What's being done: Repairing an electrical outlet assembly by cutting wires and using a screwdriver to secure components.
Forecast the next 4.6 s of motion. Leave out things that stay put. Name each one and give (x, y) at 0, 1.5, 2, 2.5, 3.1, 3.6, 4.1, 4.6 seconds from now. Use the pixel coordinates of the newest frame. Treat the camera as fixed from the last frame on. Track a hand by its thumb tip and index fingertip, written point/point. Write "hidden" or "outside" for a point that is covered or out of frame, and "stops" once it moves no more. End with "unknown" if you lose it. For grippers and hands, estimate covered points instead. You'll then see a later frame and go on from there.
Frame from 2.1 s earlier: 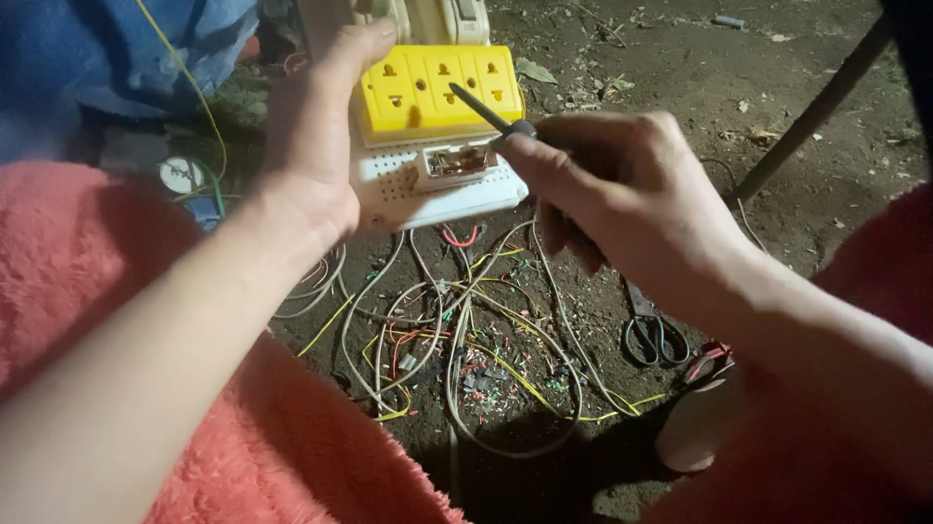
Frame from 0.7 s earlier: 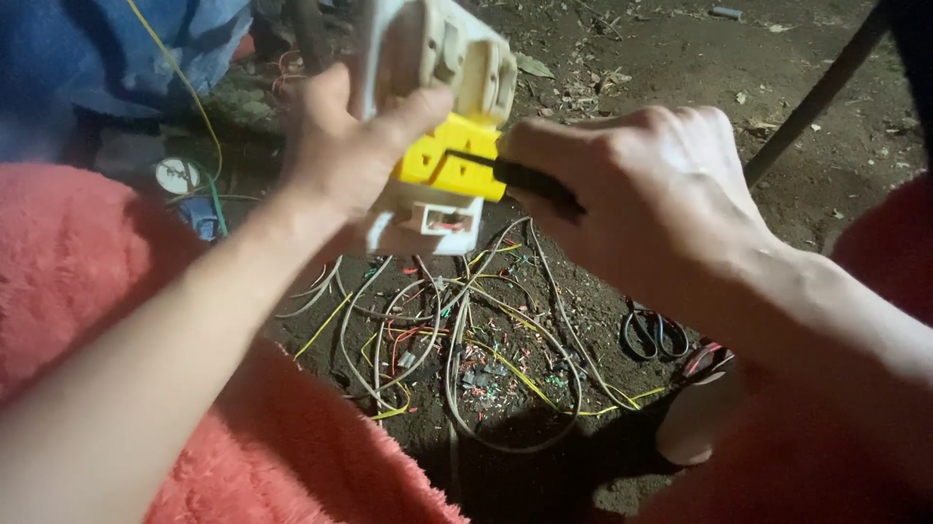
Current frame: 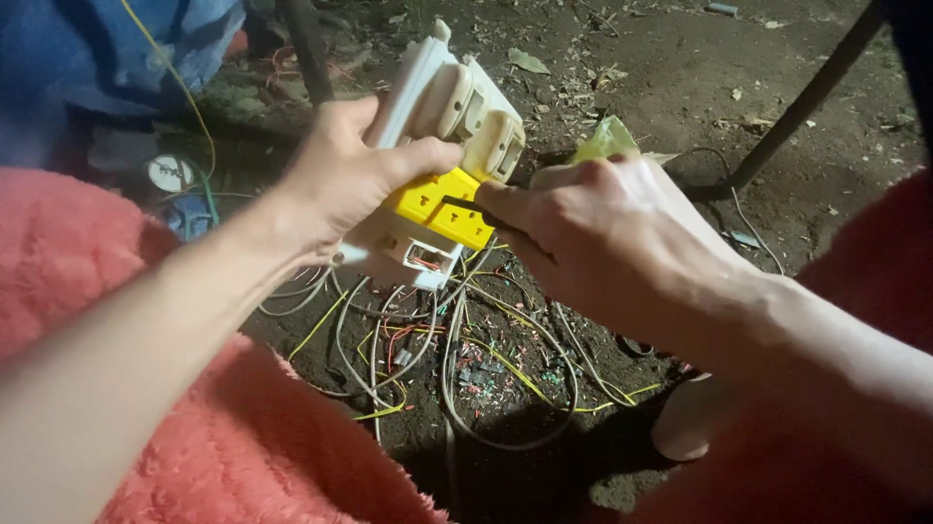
white switchboard with yellow outlet: (437, 199) (461, 201) (464, 229) (466, 212) (465, 186) (462, 209) (456, 164) (458, 175)
black-handled screwdriver: (497, 220) (540, 228) (526, 258) (558, 241) (549, 224) (534, 244) (538, 190) (548, 219)
left hand: (449, 163)/(440, 140) (472, 172)/(455, 154) (474, 202)/(461, 182) (479, 179)/(464, 162) (483, 162)/(460, 137) (476, 188)/(466, 143) (469, 139)/(447, 109) (475, 155)/(447, 117)
right hand: (518, 209)/(484, 190) (523, 216)/(508, 234) (532, 249)/(497, 236) (539, 220)/(527, 242) (534, 214)/(503, 209) (536, 247)/(489, 226) (547, 177)/(501, 191) (521, 205)/(496, 215)

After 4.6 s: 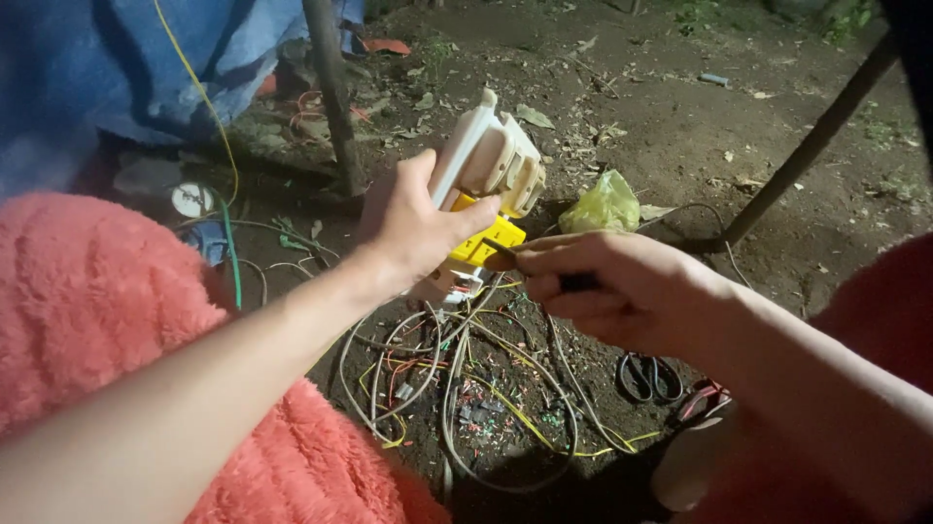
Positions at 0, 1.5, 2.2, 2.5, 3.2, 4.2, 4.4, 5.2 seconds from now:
white switchboard with yellow outlet: (474, 229) (476, 234) (478, 209) (480, 220) (481, 225) (469, 246) (469, 234) (471, 232)
black-handled screwdriver: (557, 275) (543, 272) (564, 250) (557, 270) (564, 273) (518, 274) (549, 291) (538, 264)
left hand: (491, 212)/(467, 176) (499, 216)/(479, 184) (501, 188)/(478, 158) (501, 204)/(469, 145) (503, 206)/(481, 168) (487, 226)/(474, 191) (487, 212)/(473, 182) (492, 213)/(471, 178)
right hand: (532, 262)/(509, 269) (543, 292)/(506, 262) (570, 233)/(526, 238) (552, 258)/(528, 263) (545, 252)/(521, 275) (547, 288)/(491, 246) (518, 286)/(514, 303) (526, 292)/(495, 259)

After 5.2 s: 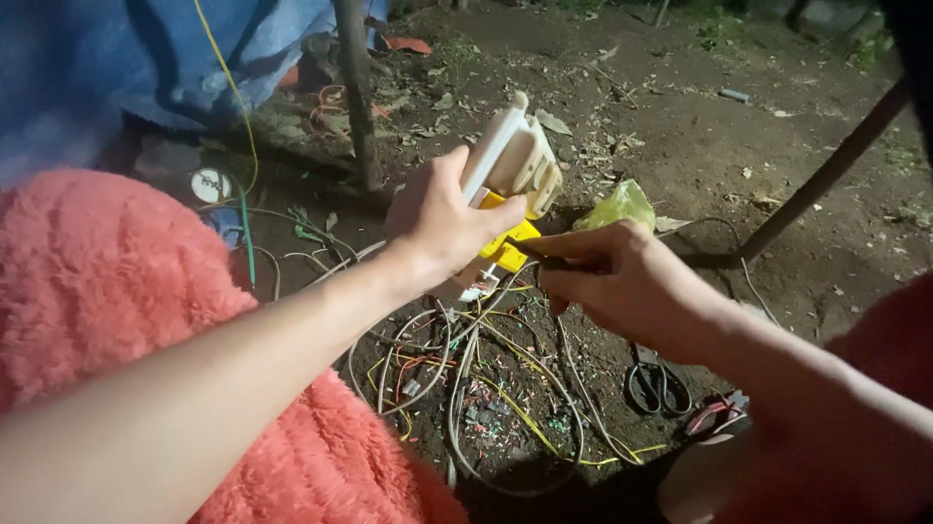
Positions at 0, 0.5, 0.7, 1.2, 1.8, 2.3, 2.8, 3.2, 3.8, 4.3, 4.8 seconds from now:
white switchboard with yellow outlet: (497, 227) (478, 186) (478, 185) (492, 168) (480, 159) (486, 163) (490, 163) (500, 198) (500, 232) stops
black-handled screwdriver: (564, 262) (542, 216) (554, 212) (583, 212) (566, 219) (568, 224) (572, 224) (581, 243) (578, 253) (574, 218) (579, 257)
left hand: (520, 208)/(501, 173) (485, 155)/(472, 143) (479, 152)/(464, 141) (479, 118)/(481, 130) (471, 114)/(441, 127) (485, 125)/(449, 127) (489, 126)/(462, 121) (522, 171)/(497, 149) (522, 209)/(499, 190) (504, 191)/(491, 183) (508, 196)/(497, 177)
right hand: (551, 289)/(520, 254) (556, 218)/(527, 195) (561, 209)/(530, 178) (587, 204)/(559, 226) (571, 223)/(541, 238) (570, 208)/(552, 247) (580, 205)/(555, 247) (580, 232)/(577, 264) (579, 279)/(554, 252) (590, 208)/(539, 220) (605, 295)/(557, 281)

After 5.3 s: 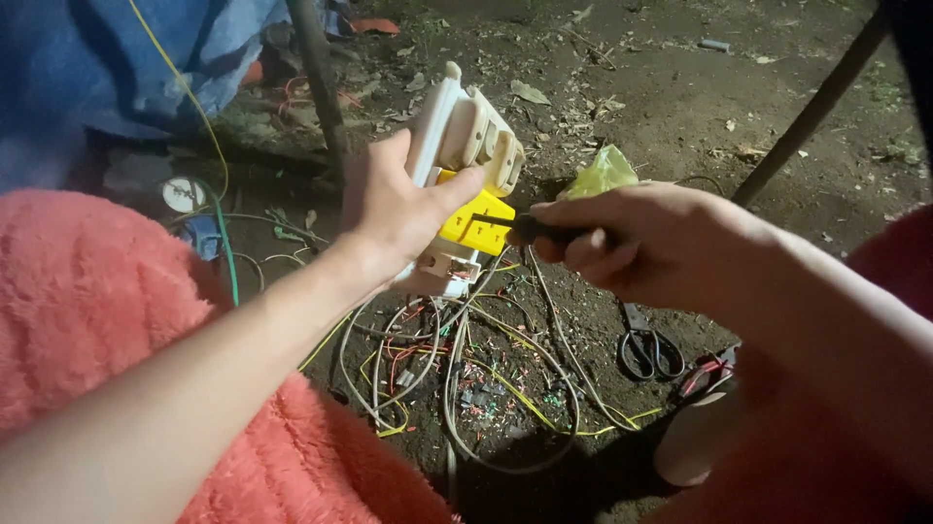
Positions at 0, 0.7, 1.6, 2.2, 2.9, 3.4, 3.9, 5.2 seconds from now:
white switchboard with yellow outlet: (466, 210) (465, 213) (442, 140) (482, 130) (421, 71) (437, 96) (377, 6) (408, 73)
black-handled screwdriver: (548, 231) (542, 223) (588, 172) (586, 207) (606, 141) (536, 106) (513, 137) (492, 208)
left hand: (476, 180)/(461, 155) (471, 177)/(455, 167) (411, 85)/(457, 100) (457, 98)/(487, 122) (429, 45)/(427, 71) (426, 109)/(445, 85) outside/(380, 18) (367, 47)/(364, 26)
right hand: (553, 215)/(548, 234) (553, 227)/(507, 213) (580, 144)/(563, 162) (550, 159)/(547, 191) (565, 117)/(583, 162) (566, 121)/(522, 104) (537, 117)/(518, 200) (514, 181)/(436, 202)

